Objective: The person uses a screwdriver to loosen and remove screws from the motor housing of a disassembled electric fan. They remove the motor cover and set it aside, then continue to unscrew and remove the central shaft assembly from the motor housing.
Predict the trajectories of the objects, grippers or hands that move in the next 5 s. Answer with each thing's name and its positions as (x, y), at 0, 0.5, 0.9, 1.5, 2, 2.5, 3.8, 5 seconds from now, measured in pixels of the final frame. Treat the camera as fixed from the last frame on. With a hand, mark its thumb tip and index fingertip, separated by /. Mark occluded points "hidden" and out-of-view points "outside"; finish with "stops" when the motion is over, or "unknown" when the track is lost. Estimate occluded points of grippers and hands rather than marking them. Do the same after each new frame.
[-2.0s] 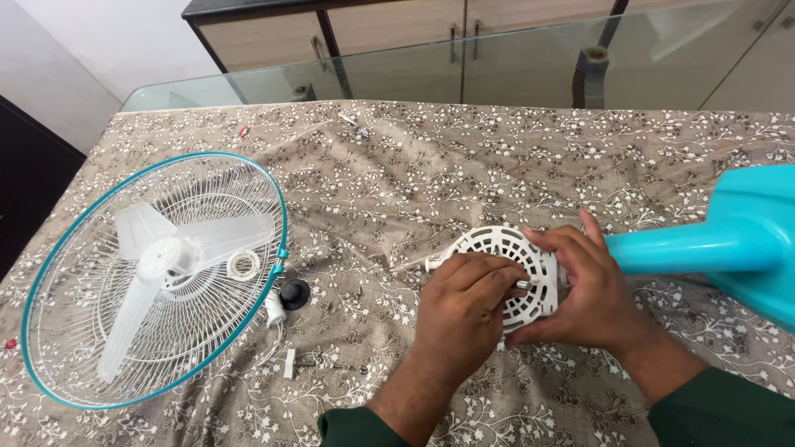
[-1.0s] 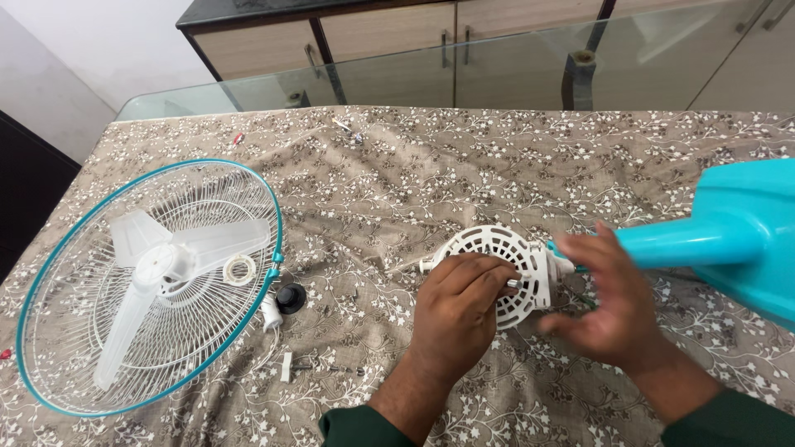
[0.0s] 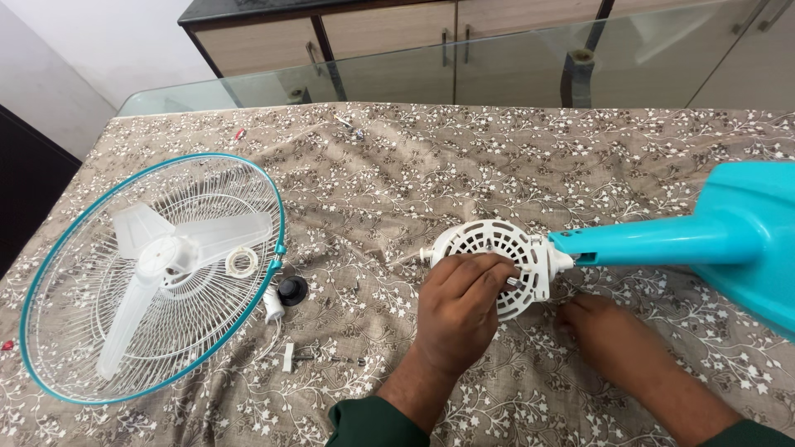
green screwdriver: hidden hidden hidden hidden (637, 330) (637, 330) (637, 330) (612, 310)
small metal screw: hidden (579, 261) (527, 226) hidden hidden hidden hidden hidden
right hand: (573, 336)/(560, 321) (588, 273)/(586, 256) (535, 230)/(533, 221) (528, 258)/(522, 243) (523, 275)/(522, 265) (529, 276)/(521, 265) (522, 285)/(527, 275) (629, 340)/(631, 313)

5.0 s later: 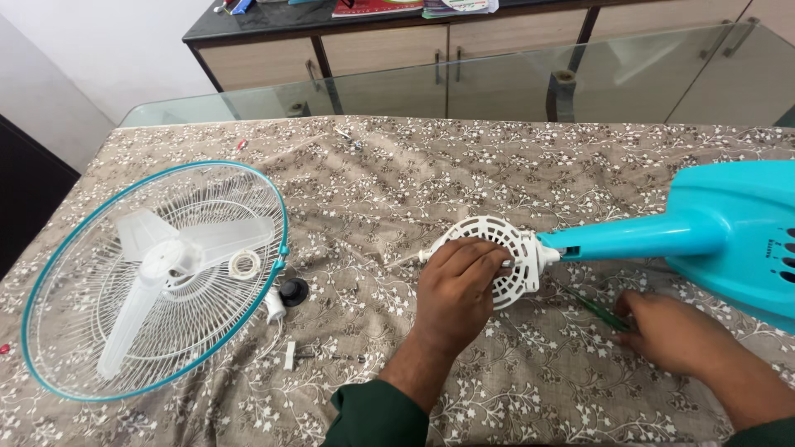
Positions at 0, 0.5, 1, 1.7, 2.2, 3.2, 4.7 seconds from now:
turquoise fan body with white motor housing: (625, 237) (634, 245) (685, 248) (672, 246) (657, 248) (659, 242) (643, 246)
green screwdriver: (601, 312) (613, 284) (555, 250) (551, 248) stops
left hand: (495, 258)/(505, 254) (507, 263)/(510, 258) (506, 267)/(506, 259) (506, 269)/(509, 259) stops
right hand: (617, 340)/(619, 314) (629, 273)/(629, 271) (576, 246)/(591, 230) (561, 246)/(579, 229) (539, 258)/(553, 238) (542, 251)/(574, 238) (530, 265)/(563, 235)

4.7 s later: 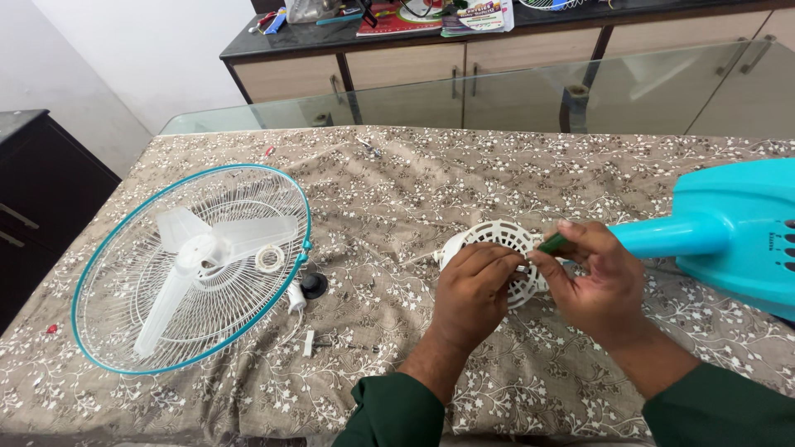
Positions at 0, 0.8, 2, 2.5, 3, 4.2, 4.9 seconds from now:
turquoise fan body with white motor housing: (640, 238) (629, 233) (617, 228) (621, 231) (617, 231) stops
green screwdriver: (550, 245) (587, 311) (568, 297) (561, 301) (566, 301) (569, 306) (558, 318)
right hand: (535, 257)/(565, 228) (571, 316)/(565, 299) (534, 299)/(536, 293) (533, 293)/(533, 288) (534, 293)/(533, 284) (531, 298)/(535, 295) (520, 309)/(522, 298)

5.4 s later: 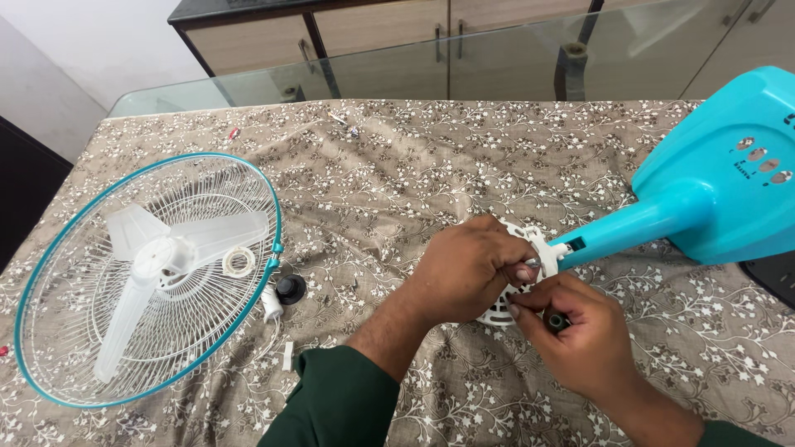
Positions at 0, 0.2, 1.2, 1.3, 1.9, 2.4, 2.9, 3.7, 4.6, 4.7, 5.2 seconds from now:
turquoise fan body with white motor housing: (620, 228) (622, 227) (620, 228) (619, 228) (620, 230) (619, 230) (621, 229) (635, 230) (680, 218) (678, 219) (646, 228)
green screwdriver: (555, 320) (555, 318) (548, 313) (547, 312) hidden hidden hidden (597, 288) (570, 238) (563, 234) (540, 235)
left hand: (523, 263)/(526, 269) (520, 264)/(525, 271) (525, 264)/(528, 266) (525, 262)/(527, 268) (525, 260)/(527, 269) (529, 262)/(528, 264) (529, 260)/(529, 265) (531, 259)/(521, 249) (487, 283)/(455, 221) stops
right hand: (518, 312)/(521, 305) (517, 308)/(521, 301) (515, 304)/(521, 301) (513, 300)/(518, 294) (522, 306)/(507, 286) (525, 312)/(520, 301) (525, 313)/(522, 303) (578, 300)/(567, 275) (558, 239)/(602, 202) (549, 239)/(591, 200) (533, 251)/(553, 196)

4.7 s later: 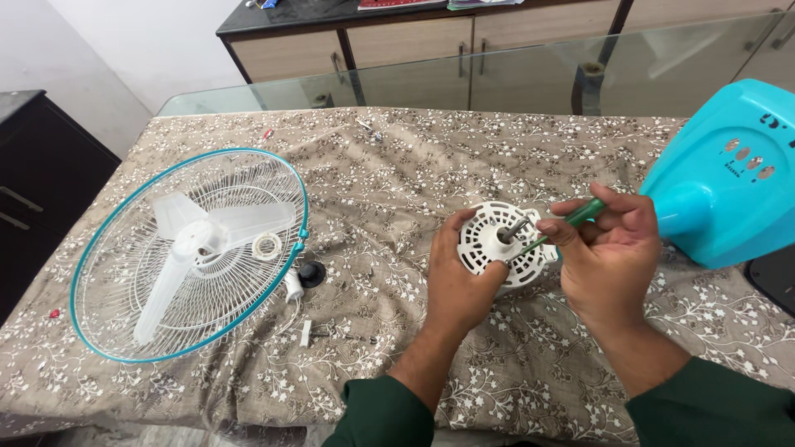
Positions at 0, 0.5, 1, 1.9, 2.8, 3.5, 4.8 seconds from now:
turquoise fan body with white motor housing: (673, 211) (644, 220) (669, 216) (665, 219) (653, 221) (624, 228) (622, 202)
green screwdriver: (566, 222) (545, 221) (560, 222) (546, 227) (542, 237) (612, 296) (613, 249)
left hand: (496, 266)/(468, 211) (498, 262)/(470, 213) (497, 263)/(470, 212) (494, 262)/(468, 212) (494, 265)/(468, 214) (500, 276)/(420, 274) (473, 260)/(441, 214)
right hand: (554, 226)/(594, 191) (538, 236)/(558, 186) (551, 226)/(593, 187) (539, 227)/(571, 199) (543, 249)/(565, 228) (629, 255)/(638, 249) (627, 204)/(610, 203)

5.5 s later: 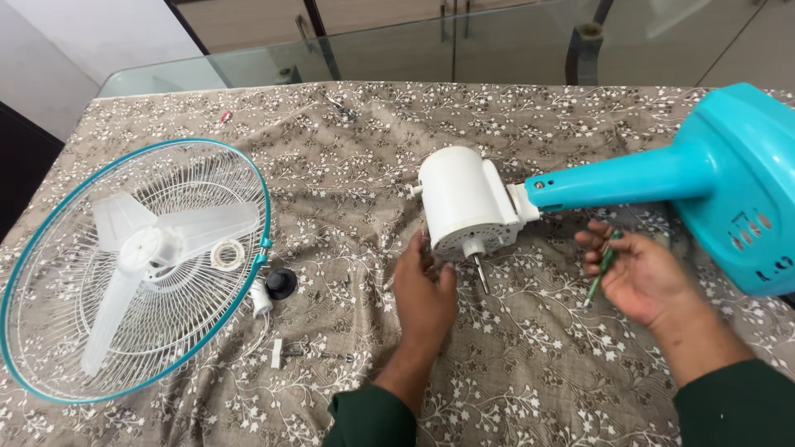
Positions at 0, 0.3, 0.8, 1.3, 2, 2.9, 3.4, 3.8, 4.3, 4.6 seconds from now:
green screwdriver: (602, 267) (560, 286) (505, 294) (491, 276) (501, 297) (489, 258) (492, 260) (491, 251) (507, 267) (489, 247)
left hand: (447, 266)/(419, 230) (499, 306)/(501, 299) (485, 268)/(492, 270) (482, 259)/(484, 258) (487, 252)/(491, 282) (486, 264)/(497, 276) (485, 251)/(497, 275) (484, 258)/(486, 283) stops
right hand: (613, 235)/(592, 227) (586, 266)/(583, 271) (514, 310)/(517, 296) (491, 287)/(499, 282) (497, 271)/(498, 273) (489, 268)/(501, 272) (486, 266)/(497, 264) (496, 253)/(509, 251) (509, 259)/(509, 260) (496, 262)/(504, 259)

